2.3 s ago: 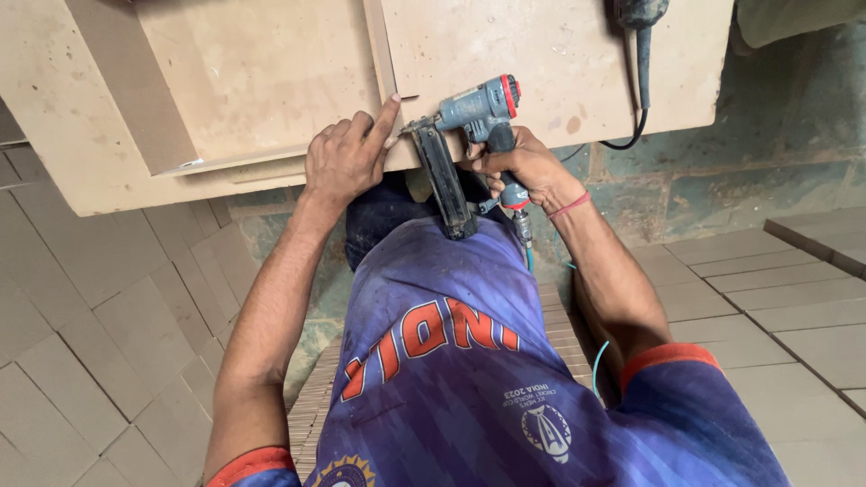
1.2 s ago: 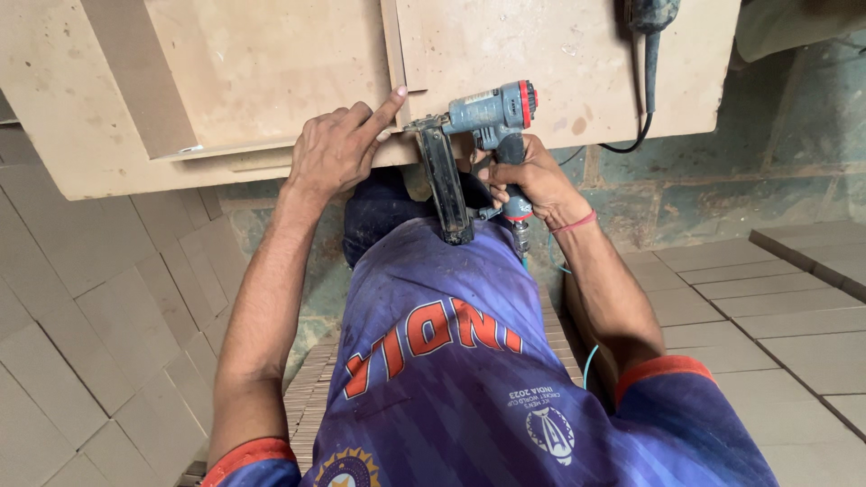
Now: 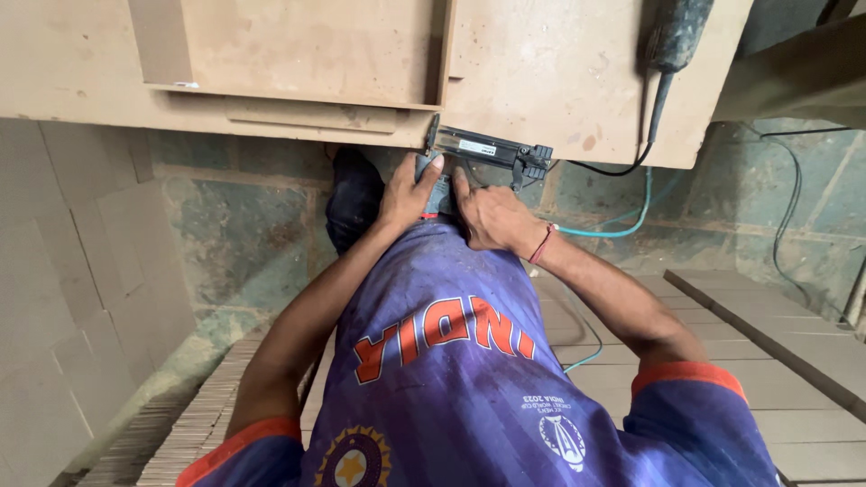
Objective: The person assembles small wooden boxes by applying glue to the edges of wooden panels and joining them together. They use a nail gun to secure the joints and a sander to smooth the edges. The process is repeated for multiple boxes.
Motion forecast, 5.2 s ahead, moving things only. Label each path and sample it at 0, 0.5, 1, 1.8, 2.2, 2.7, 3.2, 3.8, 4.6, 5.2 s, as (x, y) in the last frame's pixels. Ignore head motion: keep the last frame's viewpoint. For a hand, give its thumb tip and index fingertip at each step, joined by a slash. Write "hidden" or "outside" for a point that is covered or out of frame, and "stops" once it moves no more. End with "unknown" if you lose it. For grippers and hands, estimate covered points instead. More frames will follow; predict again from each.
grey and red pneumatic nail gun: (467, 165) (467, 165) (471, 164) (476, 164) (477, 161) (488, 168) (581, 94) outside outside outside
left hand: (438, 162)/(428, 159) (438, 158)/(429, 163) (438, 159)/(428, 163) (446, 159)/(431, 166) (446, 157)/(432, 163) (437, 149)/(434, 150) (436, 39)/(427, 2) outside outside outside
right hand: (475, 232)/(464, 165) (476, 228)/(465, 164) (473, 232)/(466, 165) (480, 240)/(471, 167) (477, 239)/(473, 168) (505, 229)/(508, 152) (572, 123)/(591, 98) (567, 11)/(567, 19) (549, 12)/(544, 9) (534, 21)/(527, 11)

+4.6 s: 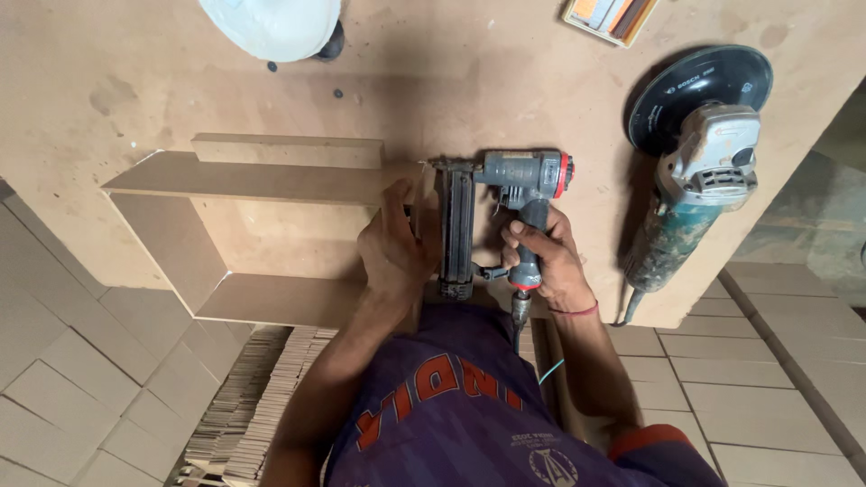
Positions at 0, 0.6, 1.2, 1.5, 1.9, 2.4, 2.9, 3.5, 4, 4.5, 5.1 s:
grey and red pneumatic nail gun: (498, 203) (493, 205) (492, 207) (492, 208) (496, 213) (496, 215) (497, 227) (509, 224) (540, 205) (521, 196) (550, 210)
left hand: (417, 203)/(404, 181) (417, 196)/(410, 182) (414, 200)/(412, 185) (416, 200)/(411, 184) (419, 209)/(379, 174) (413, 208)/(381, 174) (414, 206)/(384, 173) (416, 212)/(389, 175) (427, 187)/(415, 146) (416, 144)/(401, 128) (450, 197)/(439, 184)
right hand: (514, 226)/(511, 217) (500, 232)/(495, 215) (497, 239)/(496, 222) (495, 241)/(494, 223) (499, 246)/(495, 227) (497, 248)/(495, 230) (498, 262)/(493, 237) (511, 260)/(507, 239) (547, 232)/(543, 210) (524, 205)/(513, 201) (555, 215)/(551, 207)

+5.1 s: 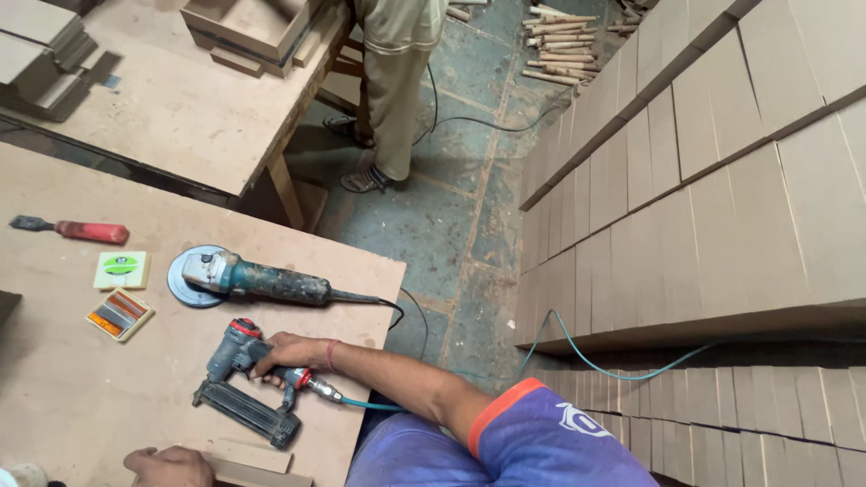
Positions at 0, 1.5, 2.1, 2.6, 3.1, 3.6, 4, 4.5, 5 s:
grey and red pneumatic nail gun: (249, 379) (157, 393) (157, 394) (145, 397) (136, 398) (140, 397) (105, 408) (221, 384) (309, 317)
left hand: (159, 448)/(149, 450) (179, 480)/outside (180, 472)/(143, 478) (178, 472)/(140, 478) (178, 469)/(142, 476) (180, 469)/(142, 477) (190, 461)/(168, 482) (214, 464)/(204, 455) outside
right hand: (252, 377)/(254, 376) (159, 389)/(165, 384) (159, 383)/(159, 375) (147, 387)/(145, 373) (134, 391)/(134, 388) (138, 390)/(144, 379) (106, 409)/(117, 392) (235, 402)/(218, 362) (319, 328)/(317, 309)

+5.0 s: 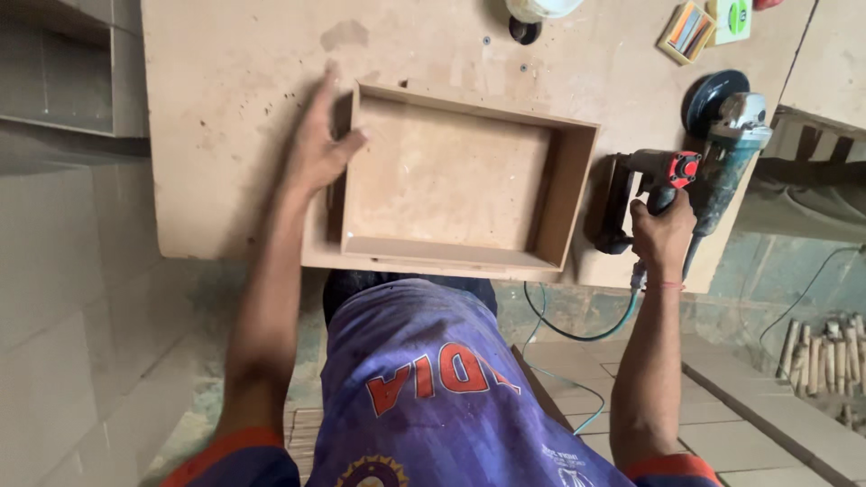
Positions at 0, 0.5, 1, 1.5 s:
grey and red pneumatic nail gun: (647, 187) (645, 179) (667, 151) outside
left hand: (370, 128)/(337, 63) (362, 130)/(352, 82) (368, 120)/(352, 74) (344, 65)/(341, 62)
right hand: (641, 203)/(660, 193) (639, 190)/(651, 183) (661, 172)/(673, 161) (508, 6)/(521, 10)

